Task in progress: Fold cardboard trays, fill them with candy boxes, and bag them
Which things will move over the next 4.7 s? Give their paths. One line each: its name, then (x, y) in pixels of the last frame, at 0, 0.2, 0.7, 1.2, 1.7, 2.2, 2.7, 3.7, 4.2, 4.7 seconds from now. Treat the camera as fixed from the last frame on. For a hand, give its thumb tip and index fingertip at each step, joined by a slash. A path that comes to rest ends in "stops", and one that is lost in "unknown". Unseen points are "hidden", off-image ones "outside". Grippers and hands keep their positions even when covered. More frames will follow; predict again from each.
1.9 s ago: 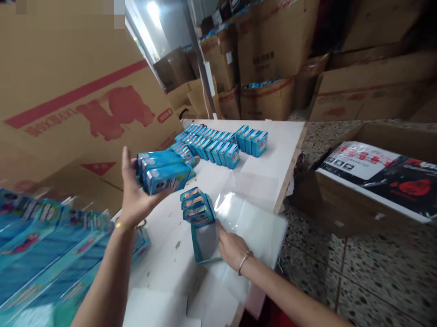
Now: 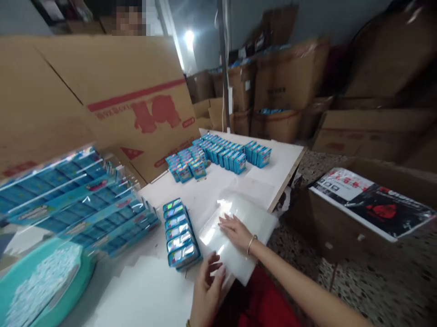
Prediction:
blue cardboard tray with candy boxes: (180, 236) (180, 236) (180, 236) (180, 236) (180, 236) (180, 236) (180, 236) (180, 236) (189, 231) (150, 312)
bunch of three blue candy boxes: (182, 245) (182, 245) (182, 245) (182, 245) (182, 245) (182, 245) (182, 245) (182, 245) (192, 239) outside
clear plastic bag: (239, 232) (236, 228) (239, 229) (240, 220) (249, 200) (266, 188) (239, 223) (211, 220) (216, 220) (208, 235)
left hand: (222, 262)/(217, 250) (224, 239)/(222, 237) (227, 245)/(226, 252) (234, 248)/(235, 247) (244, 226)/(241, 238) (240, 213)/(237, 219) (232, 261)/(237, 262) (167, 226)/(172, 225) unknown
right hand: (220, 226)/(215, 225) (221, 230)/(215, 224) (234, 247)/(233, 253) (239, 249)/(236, 235) (246, 237)/(254, 203) (288, 212)/(277, 190) (234, 246)/(234, 247) (222, 229)/(216, 221) (205, 243)/(200, 241) (198, 270)/(193, 269)

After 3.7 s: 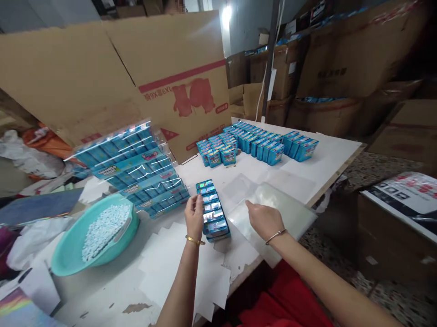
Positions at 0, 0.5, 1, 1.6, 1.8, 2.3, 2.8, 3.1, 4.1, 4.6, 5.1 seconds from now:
blue cardboard tray with candy boxes: (212, 212) (218, 207) (187, 261) (210, 311) (213, 305) (210, 291) stops
bunch of three blue candy boxes: (215, 219) (221, 215) (181, 292) outside outside (204, 317) (205, 317) stops
clear plastic bag: (236, 204) (241, 204) (234, 217) (240, 225) (237, 223) (224, 218) (221, 217) (221, 216) (222, 219) (219, 227) (216, 236)
right hand: (254, 210)/(247, 203) (233, 221)/(228, 219) (226, 241)/(220, 240) (230, 239)/(229, 245) (232, 239)/(226, 240) (236, 243)/(226, 238) (233, 235)/(234, 239) (233, 236)/(232, 240) (235, 240)/(233, 246) (231, 259)/(230, 263) (233, 263)/(235, 270)

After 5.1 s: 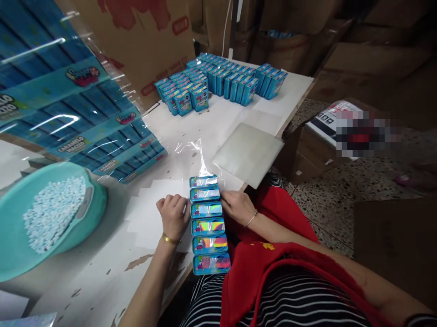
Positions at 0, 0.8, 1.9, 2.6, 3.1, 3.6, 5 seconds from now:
blue cardboard tray with candy boxes: (208, 225) (205, 240) (201, 198) (195, 196) (209, 214) outside outside
bunch of three blue candy boxes: (210, 244) (212, 257) (216, 187) (210, 185) (218, 204) outside hidden
clear plastic bag: (201, 182) (200, 232) (197, 194) (193, 193) (207, 210) outside outside
left hand: (188, 202)/(187, 210) (201, 282)/(201, 292) (172, 218)/(171, 216) (157, 215)/(156, 210) (158, 244)/(165, 252) unknown
right hand: (222, 198)/(224, 203) (237, 245)/(243, 251) (232, 179)/(241, 186) (230, 169)/(231, 176) unknown

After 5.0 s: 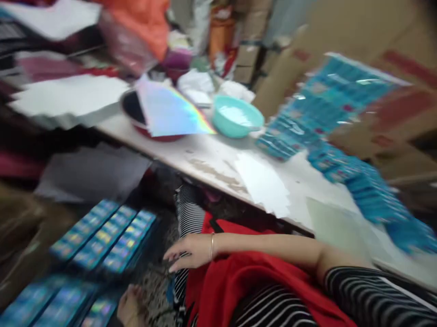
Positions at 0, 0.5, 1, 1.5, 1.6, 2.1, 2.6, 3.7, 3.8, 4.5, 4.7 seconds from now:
white and blue foldable cardboard tray: (263, 183) (263, 174) (268, 174) (284, 174) (273, 175) (258, 187) (271, 185) (271, 175) stops
right hand: (176, 271)/(168, 262) (314, 201)/(309, 193) (322, 206)/(313, 201) (317, 201)/(333, 186) (309, 207)/(304, 197) (296, 211)/(290, 210) (309, 207)/(297, 208) (303, 206)/(305, 193) (303, 206)/(311, 192) (289, 199)/(283, 205) (291, 199)/(284, 204)

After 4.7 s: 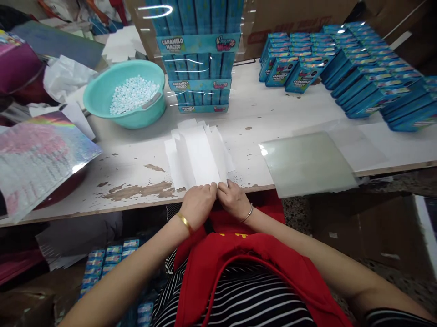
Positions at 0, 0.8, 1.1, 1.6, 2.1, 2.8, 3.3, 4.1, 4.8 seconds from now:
white and blue foldable cardboard tray: (203, 159) (203, 161) (205, 181) (210, 187) (210, 187) (212, 187) (205, 171) (206, 170) (211, 169)
left hand: (210, 194)/(215, 189) (221, 195)/(223, 193) (206, 157)/(206, 154) (201, 172)/(197, 172) (198, 172)/(200, 171) (199, 170)/(203, 171) (205, 187)/(207, 174) (204, 184)/(204, 179) (206, 181)/(206, 177)
right hand: (219, 189)/(218, 195) (225, 169)/(221, 150) (228, 170)/(216, 165) (224, 176)/(220, 171) (228, 173)/(223, 173) (227, 167)/(222, 169) (221, 153)/(215, 155) (225, 176)/(222, 174) (222, 179)/(227, 177)

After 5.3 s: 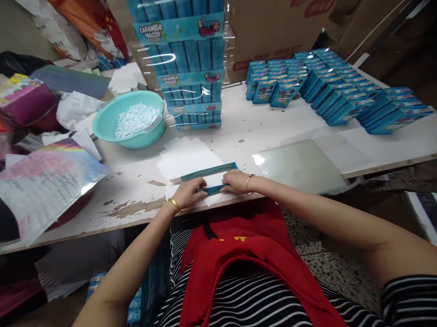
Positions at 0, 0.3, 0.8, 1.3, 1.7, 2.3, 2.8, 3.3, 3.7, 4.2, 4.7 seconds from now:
white and blue foldable cardboard tray: (207, 183) (206, 185) (217, 181) (217, 181) (216, 182) (216, 179) (215, 171) (214, 170) (215, 171) (214, 178) (209, 175)
left hand: (206, 194)/(206, 188) (197, 184)/(194, 175) (200, 191)/(203, 179) (206, 205)/(207, 204) (200, 203)/(211, 196) (217, 201)/(211, 204) (216, 190)/(217, 183) (220, 199)/(218, 201) (222, 198)/(217, 201) (223, 181)/(226, 168) (210, 163)/(211, 167)
right hand: (221, 191)/(227, 189) (231, 180)/(231, 180) (216, 209)/(221, 202) (224, 201)/(222, 201) (228, 202)/(220, 201) (235, 212)/(222, 198) (226, 194)/(224, 185) (223, 197)/(223, 198) (224, 197)/(222, 188) (235, 180)/(229, 177) (222, 168)/(220, 168)

